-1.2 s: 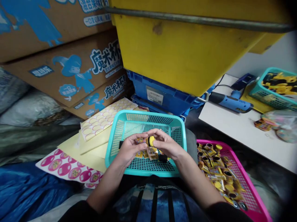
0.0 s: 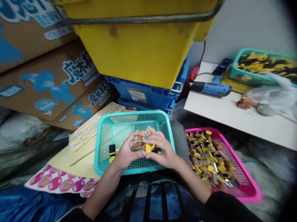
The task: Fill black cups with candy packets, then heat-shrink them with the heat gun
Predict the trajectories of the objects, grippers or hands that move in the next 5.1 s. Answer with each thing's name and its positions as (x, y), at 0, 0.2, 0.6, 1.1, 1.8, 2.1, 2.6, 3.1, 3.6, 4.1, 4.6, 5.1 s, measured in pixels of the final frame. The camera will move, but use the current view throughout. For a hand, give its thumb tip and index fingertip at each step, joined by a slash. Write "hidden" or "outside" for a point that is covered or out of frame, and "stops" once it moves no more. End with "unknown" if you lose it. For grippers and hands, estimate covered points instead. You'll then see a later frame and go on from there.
black cup with yellow lid and printed sleeve: (144, 147) (177, 140) hidden hidden hidden hidden hidden hidden hidden hidden hidden hidden
black cup with yellow lid: hidden hidden hidden (129, 144) (122, 152) (127, 145) (122, 132) (120, 137) (121, 138) (117, 139) (119, 144) (174, 131)
black cup with yellow lid: hidden hidden hidden hidden (119, 159) (119, 159) (119, 159) (119, 159) (119, 159) (119, 159) (123, 157) (126, 155)
yellow printed wrapper sleeve: hidden hidden hidden (147, 130) (126, 132) (119, 134) (118, 136) (117, 138) (118, 139) (119, 141) (123, 144) (174, 131)
left hand: (147, 152)/(143, 135) (139, 149)/(138, 134) (123, 150)/(124, 145) (130, 144)/(132, 140) (126, 135)/(125, 128) (119, 136)/(119, 131) (115, 136)/(116, 133) (119, 138)/(120, 136) (123, 141)/(123, 134) (126, 143)/(126, 135) (131, 148)/(130, 138) (131, 151)/(133, 142)
right hand: (146, 158)/(143, 141) (183, 144)/(181, 135) (201, 135)/(200, 132) (150, 132)/(151, 131) (126, 132)/(128, 124) (128, 147)/(132, 143) (132, 135)/(132, 128) (131, 138)/(130, 131) (130, 139)/(131, 134) (127, 140)/(127, 134) (133, 137)/(125, 135) (178, 135)/(180, 128)

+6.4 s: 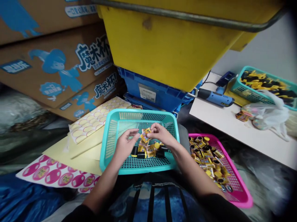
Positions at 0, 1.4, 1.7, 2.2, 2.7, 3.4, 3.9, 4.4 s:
black cup with yellow lid: (142, 155) (142, 155) (142, 155) (147, 137) (140, 140) (144, 143) (145, 147) (151, 149)
yellow printed wrapper sleeve: (146, 134) (133, 133) (129, 134) (136, 137) (136, 141) (141, 144) (142, 148) (149, 148)
left hand: (140, 134)/(139, 131) (132, 132)/(131, 128) (128, 132)/(127, 132) (133, 135)/(133, 136) (143, 145)/(141, 137) (149, 148)/(146, 140) (152, 153)/(150, 144) (158, 157)/(155, 147)
right hand: (147, 133)/(151, 130) (141, 141)/(141, 139) (146, 157)/(141, 152) (150, 139)/(147, 133) (147, 141)/(145, 136) (150, 139)/(142, 134) (153, 145)/(144, 141) (158, 156)/(145, 138)

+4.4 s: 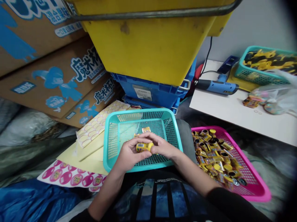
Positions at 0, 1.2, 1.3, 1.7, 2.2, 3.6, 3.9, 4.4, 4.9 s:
black cup with yellow lid: (137, 151) (137, 151) (137, 151) (137, 151) (137, 151) (144, 137) (152, 125) (148, 133) (150, 129)
yellow printed wrapper sleeve: hidden (147, 132) (147, 132) (146, 130) (137, 135) (128, 134) (132, 133) (137, 133) (136, 136)
left hand: (152, 154)/(149, 145) (137, 147)/(137, 144) (140, 150)/(139, 145) (136, 140)/(136, 141) (130, 135)/(131, 135) (126, 134)/(126, 132) (131, 137)/(129, 130) (135, 137)/(134, 131) (133, 136)/(135, 134)
right hand: (150, 153)/(139, 138) (171, 137)/(170, 137) (149, 139)/(149, 141) (149, 126)/(149, 127) (137, 134)/(139, 134) (139, 143)/(140, 137) (153, 124)/(153, 123) (136, 134)/(141, 138) (153, 127)/(151, 123)

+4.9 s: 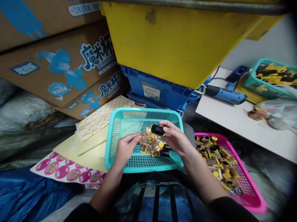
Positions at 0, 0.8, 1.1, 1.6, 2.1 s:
black cup with yellow lid: (158, 130) (148, 140) (147, 142) (157, 143) hidden
yellow printed wrapper sleeve: (143, 136) (143, 140) (146, 143) (158, 143) hidden
left hand: (140, 136)/(142, 134) (151, 144)/(148, 136) (154, 146)/(152, 138) (157, 141)/(157, 138) (139, 133)/(138, 129)
right hand: (164, 129)/(161, 124) (155, 139)/(151, 131) (154, 141)/(146, 136) (161, 152)/(160, 138) (230, 152)/(228, 153)

